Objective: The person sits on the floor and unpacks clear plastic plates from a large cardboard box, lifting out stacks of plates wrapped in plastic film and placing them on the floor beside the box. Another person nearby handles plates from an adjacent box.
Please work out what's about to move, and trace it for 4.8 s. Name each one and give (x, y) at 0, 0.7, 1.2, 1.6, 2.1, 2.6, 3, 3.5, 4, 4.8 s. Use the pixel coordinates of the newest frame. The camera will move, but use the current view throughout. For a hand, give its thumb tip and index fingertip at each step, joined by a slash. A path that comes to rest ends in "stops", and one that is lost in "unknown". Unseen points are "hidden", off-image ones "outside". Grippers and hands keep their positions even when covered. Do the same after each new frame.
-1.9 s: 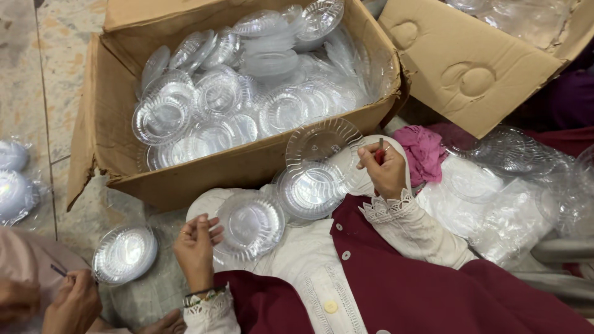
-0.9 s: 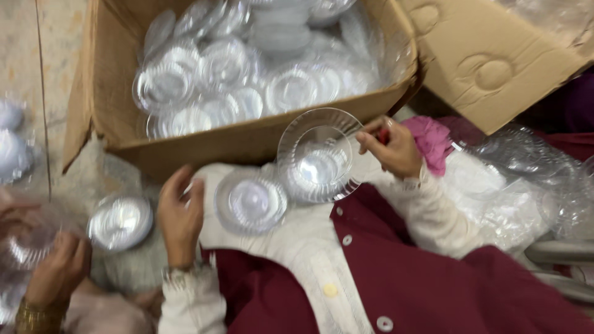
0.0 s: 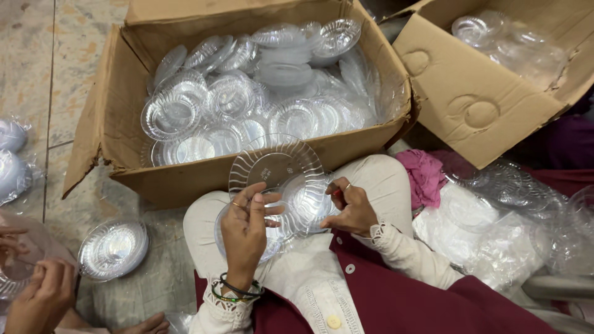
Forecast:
small red-handled knife: (336, 196) (317, 200) (314, 197) (311, 197) (343, 180) (410, 174) (370, 181) (338, 189) (345, 198) (348, 201)
clear plastic plate: (277, 178) (262, 185) (261, 178) (259, 177) (295, 177) (366, 163) (314, 200) (314, 200) hidden hidden
clear plastic plate: hidden hidden hidden hidden hidden hidden hidden (280, 219) (293, 202) (289, 200)
left hand: (259, 196)/(264, 187) (255, 201)/(257, 190) (262, 202)/(259, 189) (266, 201)/(258, 186) (286, 200)/(294, 192) (260, 209)/(245, 194) (261, 215)/(250, 202) (247, 209)/(243, 210) (266, 217)/(278, 208) (243, 209)/(260, 202)
right hand: (319, 224)/(331, 193) (304, 216)/(317, 202) (299, 216)/(311, 200) (294, 215)/(306, 198) (331, 180)/(331, 174) (396, 169)/(395, 168) (358, 184)/(367, 172) (327, 199)/(327, 188) (331, 202)/(331, 203) (331, 207)/(332, 208)

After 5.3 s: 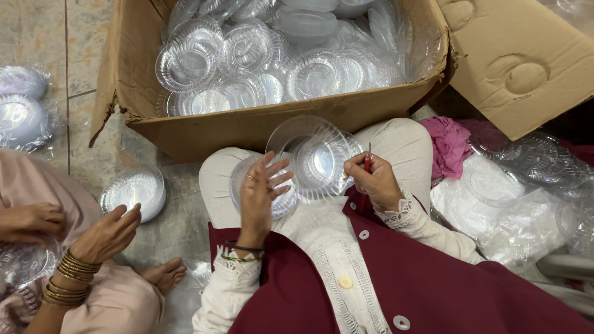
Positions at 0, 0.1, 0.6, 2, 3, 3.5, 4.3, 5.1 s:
small red-handled knife: (368, 161) (361, 164) (369, 156) (359, 163) (359, 156) (338, 166) (350, 167) (347, 157)
clear plastic plate: (308, 158) (308, 147) (310, 159) (307, 168) (332, 161) stops
clear plastic plate: hidden hidden hidden hidden (244, 204) (283, 192) (309, 184) (294, 174)
left hand: (268, 168)/(275, 157) (287, 175)/(282, 159) (288, 179)/(286, 163) (286, 180)/(291, 176) (209, 194)/(200, 186) (243, 173)/(250, 172) (273, 162)/(279, 170) (267, 181)/(273, 174)
right hand: (348, 166)/(348, 166) (343, 167)/(345, 167) (347, 159)/(350, 158) (344, 166)/(344, 167) (346, 164)/(353, 155) (326, 173)/(323, 173) (337, 175)/(337, 176) (343, 163)/(336, 161)

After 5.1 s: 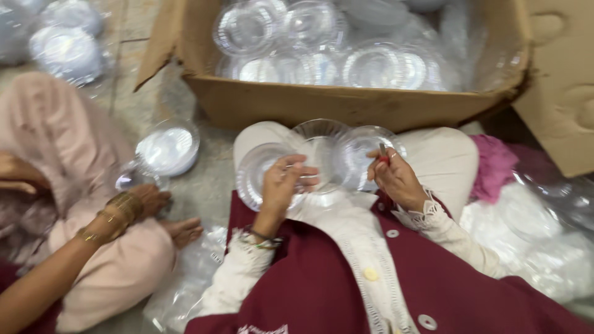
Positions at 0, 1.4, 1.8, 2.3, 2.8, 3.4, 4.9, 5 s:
small red-handled knife: (384, 157) (411, 149) (400, 153) (376, 156) (401, 157) (433, 158) (383, 162) (373, 170)
clear plastic plate: (327, 162) (355, 144) (367, 156) (373, 156) hidden hidden hidden hidden
clear plastic plate: hidden (272, 178) (280, 180) (315, 168) (340, 138) (385, 135) (367, 155) (367, 155)
clear plastic plate: hidden hidden hidden hidden hidden (299, 175) (310, 132) (313, 132)
left hand: (299, 164)/(305, 158) (260, 143)/(255, 136) (238, 163)/(234, 164) (275, 153)/(275, 157) (308, 168)/(311, 156) (278, 165)/(262, 150) (286, 150)/(297, 150) (289, 152)/(298, 151)
right hand: (380, 162)/(371, 158) (389, 150)/(390, 150) (385, 155)/(398, 143) (359, 159)/(355, 162) (382, 154)/(379, 157) (418, 151)/(419, 153) (363, 175)/(373, 160) (352, 190)/(368, 166)

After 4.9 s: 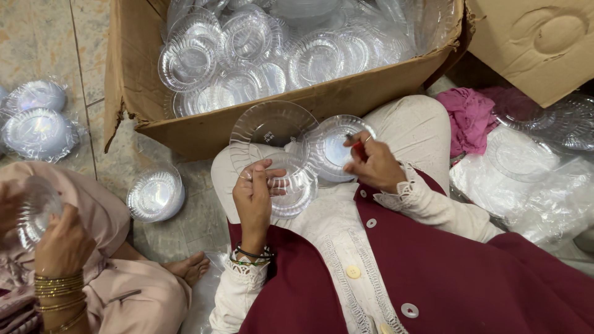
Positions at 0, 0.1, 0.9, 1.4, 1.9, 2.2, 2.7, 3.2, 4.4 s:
small red-handled knife: (356, 148) (350, 159) (358, 151) (397, 121) (348, 137) (343, 156) (359, 162) (364, 155) (370, 137)
clear plastic plate: (275, 144) (277, 143) (297, 140) (346, 142) (340, 143) (340, 143) (340, 143) (340, 143) hidden
clear plastic plate: hidden hidden hidden (288, 184) (283, 196) (309, 201) (318, 194) (316, 188) (307, 135)
stack of clear plastic plates: (284, 184) (284, 184) (284, 184) (288, 186) (282, 198) (308, 203) (316, 196) (312, 197) (271, 191)
left hand: (259, 167)/(272, 163) (262, 168)/(272, 163) (289, 168)/(299, 160) (268, 180)/(252, 170) (252, 174)/(253, 174) (290, 170)/(293, 165) (295, 173)/(300, 150) (290, 168)/(293, 153) (297, 174)/(270, 146)
right hand: (341, 168)/(348, 149) (334, 185)/(345, 157) (344, 158)/(347, 155) (379, 130)/(393, 114) (332, 147)/(331, 140) (328, 175)/(329, 165) (344, 163)/(345, 162) (347, 158)/(347, 160) (357, 136)/(359, 137)

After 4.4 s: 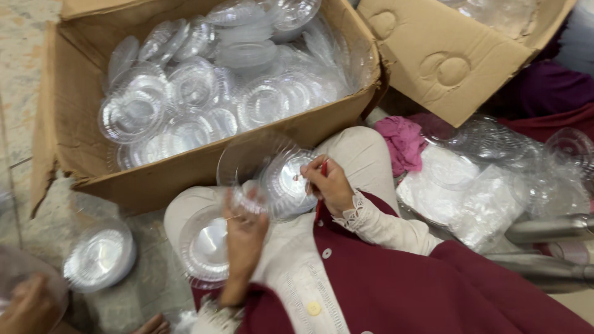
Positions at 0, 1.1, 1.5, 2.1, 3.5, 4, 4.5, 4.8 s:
small red-handled knife: (323, 168) (297, 195) (330, 158) (305, 171) (361, 144) (342, 152) (328, 170) (332, 161)
clear plastic plate: (263, 173) (236, 196) (290, 179) (299, 178) (299, 178) hidden hidden hidden
clear plastic plate: hidden hidden (236, 231) (221, 228) (304, 141) (297, 179) stops
clear plastic plate: hidden hidden hidden hidden hidden (246, 210) (235, 203) (271, 174)
stack of clear plastic plates: (215, 243) (215, 243) (238, 231) (220, 231) (231, 225) (249, 216) stops
left hand: (256, 213)/(226, 188) (227, 213)/(228, 202) (229, 213)/(207, 200) (181, 225)/(181, 230) (192, 218)/(197, 214) (219, 200)/(215, 211) (200, 201)/(201, 210) (182, 205)/(185, 205)
right hand: (310, 169)/(312, 170) (290, 203)/(294, 201) (316, 169)/(328, 158) (294, 180)/(296, 167) (342, 138)/(347, 140) (321, 157)/(322, 149) (312, 175)/(312, 177) (314, 167)/(315, 169)

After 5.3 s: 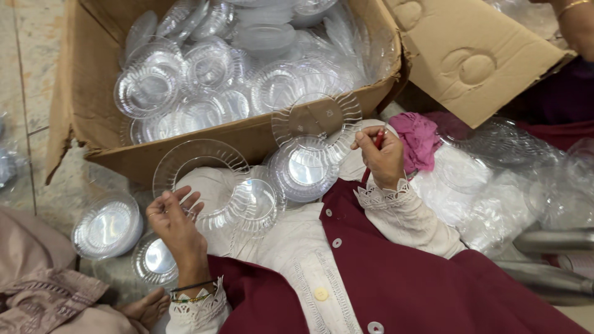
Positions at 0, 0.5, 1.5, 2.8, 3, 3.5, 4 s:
small red-handled knife: (379, 139) (334, 156) (310, 154) (315, 170) (310, 177) (293, 189) (332, 147)
clear plastic plate: (317, 133) (280, 166) (300, 170) (300, 170) (300, 170) (300, 170) hidden
clear plastic plate: (201, 184) (222, 182) (265, 178) (253, 162) (250, 157) (241, 166) (291, 182)
stack of clear plastic plates: (252, 201) (252, 201) (257, 231) hidden hidden hidden hidden
left hand: (166, 195)/(167, 196) (227, 175)/(232, 174) (225, 205)/(222, 210) (240, 187)/(240, 174) (243, 187)/(243, 173) (238, 181)/(234, 166) (230, 171)/(234, 150)
right hand: (360, 135)/(360, 136) (320, 157)/(319, 159) (295, 157)/(294, 158) (303, 202)/(309, 167) (298, 194)/(309, 177) (283, 201)/(293, 190) (316, 159)/(320, 159)

